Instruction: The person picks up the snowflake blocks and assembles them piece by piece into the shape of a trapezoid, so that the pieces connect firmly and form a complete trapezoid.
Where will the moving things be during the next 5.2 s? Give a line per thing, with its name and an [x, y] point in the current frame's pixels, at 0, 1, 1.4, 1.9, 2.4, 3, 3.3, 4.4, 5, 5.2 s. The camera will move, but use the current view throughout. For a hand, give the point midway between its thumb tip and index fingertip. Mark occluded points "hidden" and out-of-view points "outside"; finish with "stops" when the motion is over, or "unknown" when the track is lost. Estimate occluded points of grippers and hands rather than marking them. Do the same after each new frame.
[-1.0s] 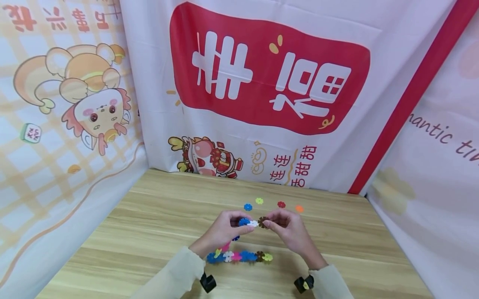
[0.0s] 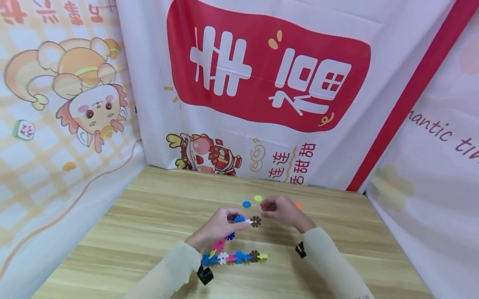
multicolored snowflake block chain: [219, 246] [216, 245] [218, 245] [218, 244] [219, 244] [216, 246] [214, 248] [223, 258] stops
blue snowflake block: [246, 203] [256, 219] [260, 222] [261, 224] [259, 221] [255, 222] [253, 223] [247, 225] stops
pink snowflake block: hidden hidden hidden [275, 212] [275, 212] [275, 212] [274, 215] [269, 224] [258, 223] [257, 222]
right hand: [257, 212] [253, 221] [257, 226] [259, 228] [256, 224] [250, 224] [261, 222] [267, 224] [257, 221] [256, 220]

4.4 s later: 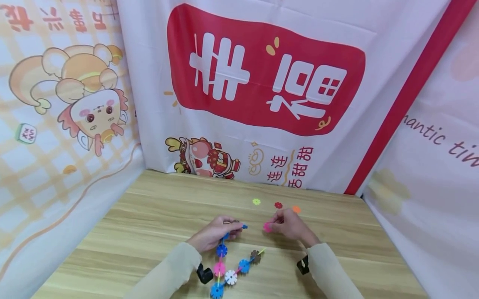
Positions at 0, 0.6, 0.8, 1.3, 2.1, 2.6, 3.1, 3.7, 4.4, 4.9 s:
pink snowflake block: [267, 227] [256, 226] [255, 224] [253, 223] [251, 221] [251, 224] [253, 224] [252, 221] [251, 219] [248, 220]
left hand: [239, 224] [240, 221] [240, 221] [240, 221] [239, 218] stops
right hand: [265, 226] [256, 224] [254, 223] [251, 222] [250, 221] [250, 222] [252, 222] [251, 220] [250, 218] [255, 214]

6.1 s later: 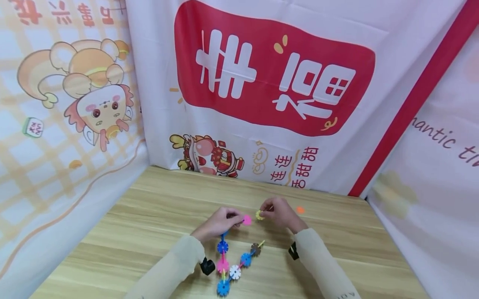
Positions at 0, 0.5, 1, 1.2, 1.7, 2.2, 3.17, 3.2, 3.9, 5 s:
multicolored snowflake block chain: [222, 257] [223, 259] [222, 258] [222, 258] [219, 258] [219, 259] [227, 262] [228, 262] [230, 262] [231, 266]
pink snowflake block: [247, 220] [247, 221] [248, 221] [247, 221] [246, 221] [247, 224] [238, 217] [239, 216] [237, 221] [241, 224]
yellow snowflake block: [259, 215] [259, 221] [256, 221] [255, 221] [253, 221] [255, 225] [244, 214] [243, 213] [244, 215] [246, 218]
pink snowflake block: [291, 218] [291, 218] [291, 218] [291, 218] [291, 218] [287, 220] [280, 224] [278, 223] [254, 212] [253, 216]
left hand: [242, 217] [246, 223] [247, 224] [247, 224] [245, 224] [247, 228] [240, 222] [240, 221] [239, 214] [245, 217]
right hand: [257, 214] [257, 221] [254, 223] [253, 222] [251, 224] [262, 223] [276, 222] [275, 222] [252, 211] [254, 210]

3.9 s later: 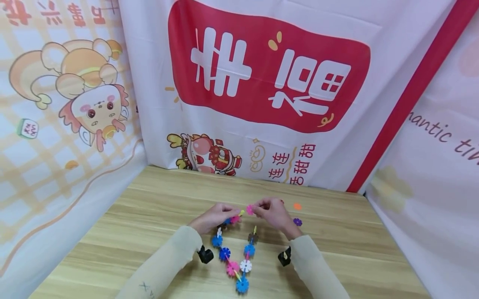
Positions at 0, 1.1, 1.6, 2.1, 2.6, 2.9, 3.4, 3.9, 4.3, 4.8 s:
multicolored snowflake block chain: [228, 260] [229, 263] [228, 263] [226, 259] [225, 260] [225, 260] [224, 262] [226, 268] stops
pink snowflake block: [235, 219] [239, 222] [238, 221] [237, 217] hidden hidden hidden hidden [230, 227] [229, 228]
yellow snowflake block: [241, 213] [244, 216] [243, 216] [243, 216] [241, 215] [239, 215] [239, 216] [239, 219] [236, 221] [234, 222]
pink snowflake block: [251, 210] [250, 214] [249, 213] [249, 214] [248, 213] [246, 212] [245, 215] [245, 218] [241, 219] [239, 219]
purple snowflake block: [297, 222] hidden [296, 221] [292, 223] [260, 210] [252, 209] [250, 211] [250, 214] [246, 213] [244, 215]
left hand: [237, 212] [243, 215] [243, 213] [246, 216] [244, 214] [242, 214] [245, 216] [242, 222] [240, 213] [239, 215]
right hand: [249, 208] [251, 208] [291, 217] [288, 223] [257, 210] [250, 209] [248, 210] [256, 208] [275, 206] [272, 207]

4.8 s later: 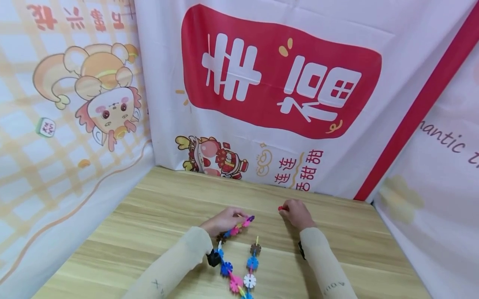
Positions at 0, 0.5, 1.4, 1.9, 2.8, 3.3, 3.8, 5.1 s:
red snowflake block: [281, 208] [277, 219] [258, 217] [256, 219] [250, 218] stops
orange snowflake block: hidden hidden hidden hidden hidden [302, 212] [296, 214] [252, 222]
right hand: [278, 211] [274, 218] [258, 217] [255, 218] [290, 207] [301, 216] [293, 218] [250, 228]

